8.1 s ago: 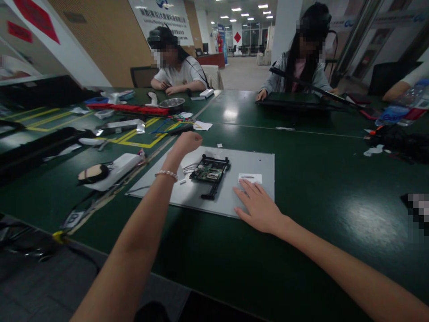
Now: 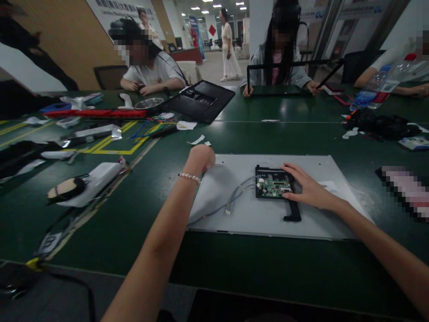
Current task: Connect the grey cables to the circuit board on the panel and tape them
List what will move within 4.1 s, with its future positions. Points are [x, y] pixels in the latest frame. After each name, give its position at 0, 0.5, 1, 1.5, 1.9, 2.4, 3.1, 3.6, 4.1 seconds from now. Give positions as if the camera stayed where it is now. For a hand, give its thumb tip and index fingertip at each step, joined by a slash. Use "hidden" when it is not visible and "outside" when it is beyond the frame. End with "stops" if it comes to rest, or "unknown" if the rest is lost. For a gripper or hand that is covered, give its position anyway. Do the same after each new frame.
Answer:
long grey tape strip: [197, 140] [200, 138] hidden hidden hidden hidden [233, 171] [235, 171] [231, 169]
small white tape piece: [208, 143] [208, 143] [207, 141] [216, 138] [225, 134] hidden hidden hidden hidden
left hand: [211, 160]/[209, 160] [206, 141]/[201, 133] [207, 143]/[206, 142] [201, 140]/[202, 140] [222, 137]/[220, 139] [234, 169]/[236, 168] [227, 176]/[236, 167] [229, 179]/[234, 171] [227, 174]/[230, 169]
right hand: [285, 195]/[281, 167] [284, 194]/[279, 169] [283, 194]/[278, 171] [284, 194]/[277, 171] [284, 194]/[279, 169] [288, 195]/[282, 168] [284, 176]/[278, 155] [248, 171]/[242, 166] [240, 171]/[237, 172]

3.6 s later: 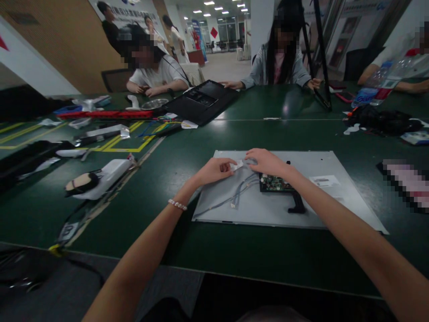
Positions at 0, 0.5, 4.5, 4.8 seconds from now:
long grey tape strip: [237, 165] [233, 163] [227, 164] [229, 165]
left hand: [231, 174]/[237, 166] [229, 169]/[232, 164] [223, 159]/[225, 151] [228, 166]/[232, 156]

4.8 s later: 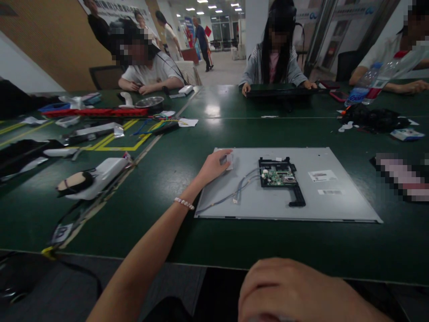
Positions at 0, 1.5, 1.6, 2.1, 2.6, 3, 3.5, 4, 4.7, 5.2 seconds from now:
long grey tape strip: [229, 161] [245, 175] [246, 174] [245, 175] [247, 175] [250, 177] [250, 176] [253, 173] [250, 176] [249, 177]
left hand: [228, 163]/[232, 153] [239, 164]/[242, 160] [238, 164]/[242, 161] [236, 167]/[243, 165] [239, 172]/[248, 171] [246, 180]/[248, 177] [248, 186]/[249, 171] stops
right hand: outside [266, 199]/[252, 195] [265, 199]/[250, 191] [264, 201]/[249, 190] [264, 202]/[250, 193] [264, 203]/[251, 196] [262, 210]/[248, 202] [268, 200]/[254, 192] [327, 171]/[329, 163] [313, 181]/[317, 166]

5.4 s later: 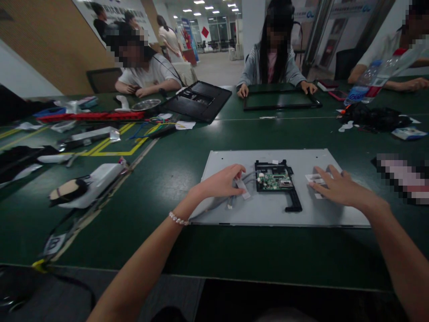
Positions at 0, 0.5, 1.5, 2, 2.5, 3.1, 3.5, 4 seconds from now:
grey metal display panel: [275, 187] [260, 188] [221, 184] [203, 182] [200, 178] stops
green circuit board in black bracket: [274, 177] [274, 177] [226, 175] [205, 173] [199, 169] [193, 161] [192, 159] [191, 157]
long grey tape strip: [243, 190] [147, 174] stops
left hand: [244, 192]/[246, 176] [234, 176]/[232, 172] [228, 161]/[224, 165] [215, 163]/[204, 153] [212, 165]/[198, 160] [204, 154]/[190, 148] [203, 154]/[189, 145] [205, 151]/[202, 150]
right hand: [311, 182]/[317, 169] [295, 192]/[296, 175] [265, 212]/[259, 186] [237, 205]/[236, 184] [231, 202]/[232, 181] stops

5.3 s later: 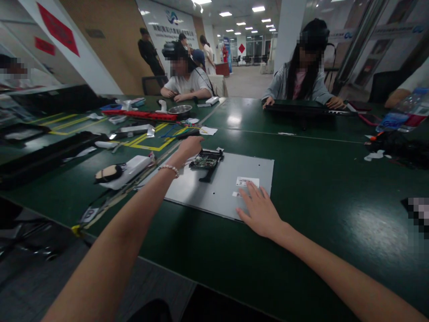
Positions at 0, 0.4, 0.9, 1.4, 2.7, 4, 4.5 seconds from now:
grey metal display panel: [213, 182] [213, 182] [213, 182] [213, 182] [213, 182] [215, 184] [229, 195]
long grey tape strip: hidden [177, 162] [181, 160] [183, 158] [201, 130] [208, 145] [208, 145]
left hand: [198, 146]/[203, 141] [183, 160]/[181, 155] [189, 160]/[185, 158] [181, 162]/[183, 157] [196, 137]/[196, 136] [176, 158]/[172, 155] unknown
right hand: [237, 209]/[240, 190] [237, 210]/[240, 191] [237, 209]/[240, 190] [237, 208]/[240, 189] [239, 207]/[241, 188] [243, 217]/[245, 195] [281, 216]/[276, 197]

